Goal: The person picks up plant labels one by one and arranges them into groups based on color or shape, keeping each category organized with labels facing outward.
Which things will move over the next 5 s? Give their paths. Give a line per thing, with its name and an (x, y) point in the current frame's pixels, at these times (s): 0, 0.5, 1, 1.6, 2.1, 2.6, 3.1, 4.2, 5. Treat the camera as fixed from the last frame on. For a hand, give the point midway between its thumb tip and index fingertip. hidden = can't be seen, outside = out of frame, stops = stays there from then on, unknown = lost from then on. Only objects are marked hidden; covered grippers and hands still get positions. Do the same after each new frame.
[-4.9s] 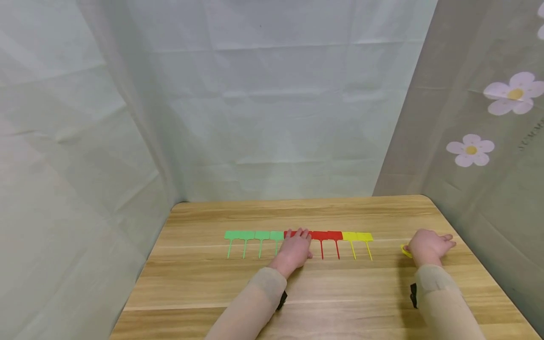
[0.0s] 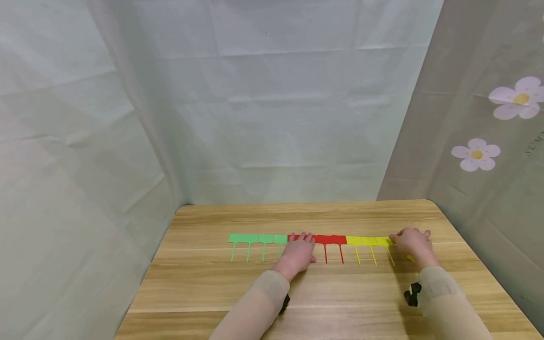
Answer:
right hand: (387, 238) (388, 238) (401, 242) (406, 250) (406, 250) (405, 252) (405, 254) (408, 256) (409, 256)

